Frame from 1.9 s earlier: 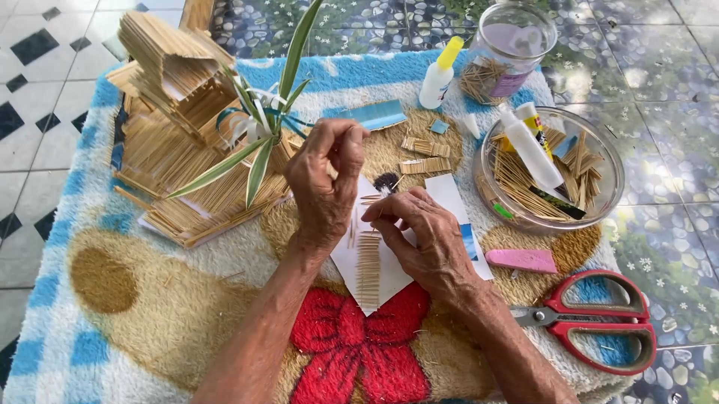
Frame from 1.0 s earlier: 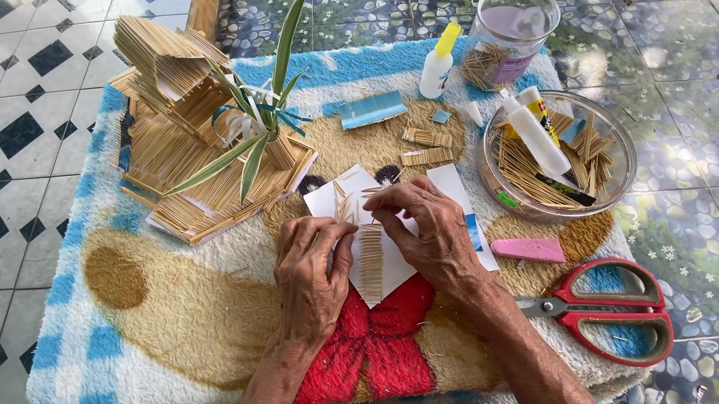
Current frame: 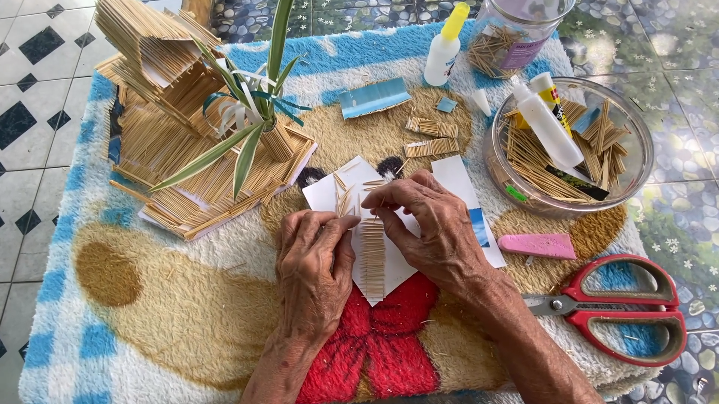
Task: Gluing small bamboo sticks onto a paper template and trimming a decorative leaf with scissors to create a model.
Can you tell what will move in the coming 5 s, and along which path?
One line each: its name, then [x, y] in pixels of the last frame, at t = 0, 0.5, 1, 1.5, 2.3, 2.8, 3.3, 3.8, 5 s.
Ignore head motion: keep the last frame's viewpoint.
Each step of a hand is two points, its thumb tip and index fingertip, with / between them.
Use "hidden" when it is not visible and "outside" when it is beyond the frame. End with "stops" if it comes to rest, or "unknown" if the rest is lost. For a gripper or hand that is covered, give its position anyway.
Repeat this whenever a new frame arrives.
left hand: [351, 227]/[354, 215] [359, 230]/[361, 216] [363, 233]/[365, 218] [362, 234]/[365, 219] [365, 232]/[364, 222] [351, 226]/[350, 211] [353, 227]/[355, 213] [352, 228]/[355, 211] [348, 231]/[358, 213]
right hand: [373, 208]/[370, 204] [373, 206]/[371, 205] [372, 208]/[369, 205] [381, 202]/[372, 199] [377, 205]/[368, 203] [374, 204]/[367, 204] [372, 207]/[368, 205] [389, 203]/[376, 192] [383, 204]/[371, 196]

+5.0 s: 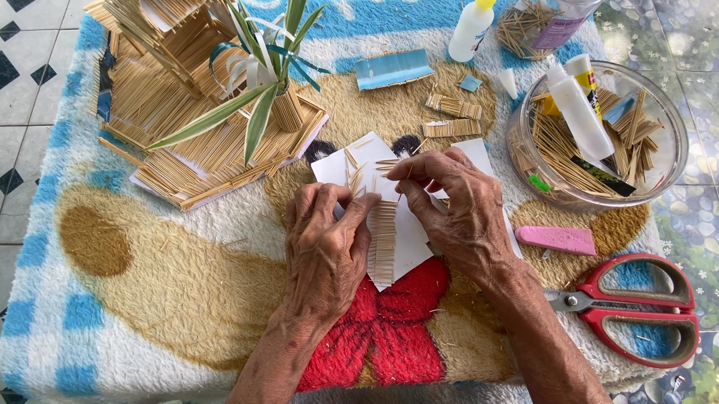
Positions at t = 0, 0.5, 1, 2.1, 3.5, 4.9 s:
pink block: [555, 239] [555, 239] [555, 239] [555, 239] [555, 239] [518, 232]
thin bamboo toothpick: [411, 169] [410, 170] [409, 169] [401, 169] [422, 157] hidden
left hand: [364, 211]/[377, 192] [363, 208]/[370, 189] [370, 208]/[370, 191] [366, 204]/[367, 189] [356, 210]/[358, 200] [328, 221]/[349, 214]
right hand: [404, 184]/[392, 174] [404, 183]/[393, 173] [401, 185]/[392, 175] [389, 187]/[387, 182] [428, 160]/[426, 139] [529, 311]/[540, 268]

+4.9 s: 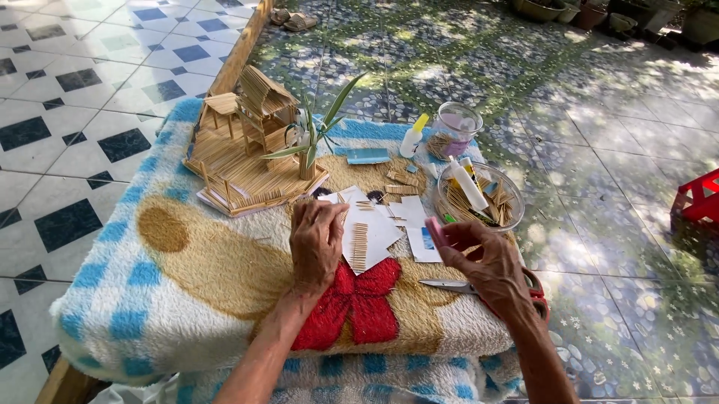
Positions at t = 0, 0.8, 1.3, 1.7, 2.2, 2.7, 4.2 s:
pink block: [436, 233] [391, 236] [388, 245] [389, 247] [391, 246] [376, 263] [361, 234]
left hand: [335, 214]/[347, 211] [326, 241]/[322, 217] [296, 250]/[292, 243] [294, 254]/[297, 255] [287, 256]/[294, 248] [401, 295]/[381, 228] [365, 248]/[375, 204]
right hand: [436, 251]/[441, 235] [399, 256]/[404, 242] [394, 262]/[401, 248] [397, 262]/[403, 249] [400, 262]/[405, 248] [378, 275]/[384, 261] [415, 245]/[411, 238]

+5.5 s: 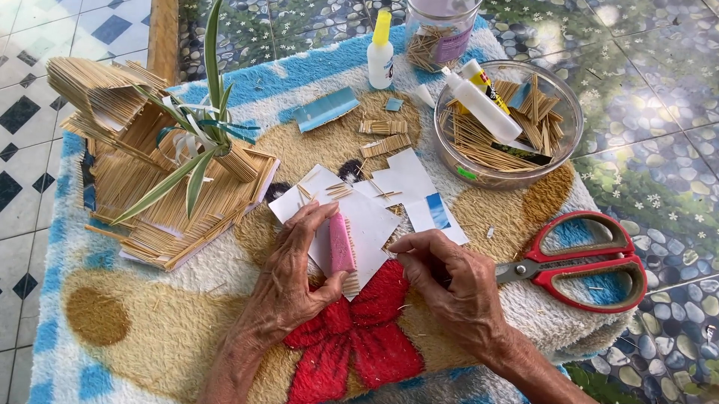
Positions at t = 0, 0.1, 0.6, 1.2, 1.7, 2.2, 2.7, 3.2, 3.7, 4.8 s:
pink block: [340, 242] [341, 242] [337, 244] [329, 249] [336, 256] [337, 257] [340, 260] [340, 259] [340, 259] [341, 253]
left hand: [343, 270]/[333, 207] [342, 270]/[332, 206] [348, 269]/[328, 202] [338, 268]/[329, 216] [340, 259]/[336, 231] [342, 263]/[340, 235] [350, 269]/[344, 232] [331, 250]/[343, 230] [327, 244]/[343, 235] [348, 245]/[345, 217]
right hand: [400, 257]/[393, 249] [402, 258]/[392, 250] [390, 267]/[358, 248] [357, 275]/[325, 241] [360, 259]/[335, 262] [351, 245]/[348, 252] [353, 252]/[359, 254] [357, 251]/[357, 252] [348, 250]/[350, 251] [346, 250]/[348, 244]

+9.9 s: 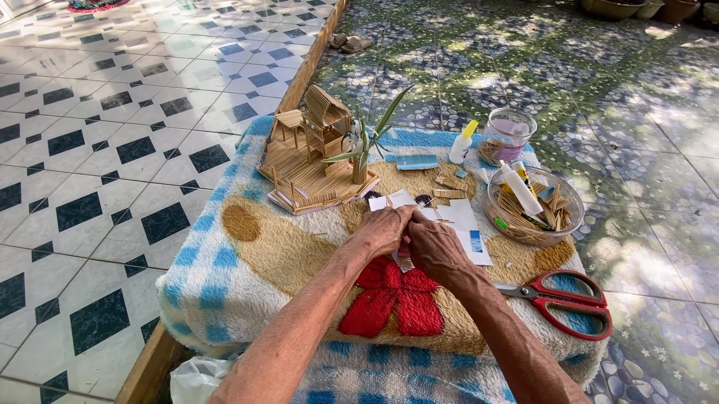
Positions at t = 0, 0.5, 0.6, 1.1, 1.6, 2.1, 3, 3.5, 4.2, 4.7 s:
red-handled scissors: [550, 297] [550, 297] [550, 297] [550, 297] [550, 297] [550, 297] [550, 298] [532, 291] [457, 262] [453, 263]
left hand: [414, 240]/[414, 222] [394, 228]/[400, 218] [384, 233]/[388, 226] [384, 244]/[384, 244] [382, 244]/[381, 245] [381, 244]/[381, 245] [380, 245]/[377, 250] [378, 245]/[374, 251] [383, 246]/[379, 249] [382, 245]/[379, 247]
right hand: [412, 242]/[411, 240] [415, 241]/[408, 238] [415, 240]/[408, 238] [413, 243]/[407, 237] [407, 242]/[406, 235] [405, 238]/[403, 230] [553, 311]/[542, 287] [539, 313]/[538, 294] [457, 275]/[458, 262] [450, 262]/[453, 248]

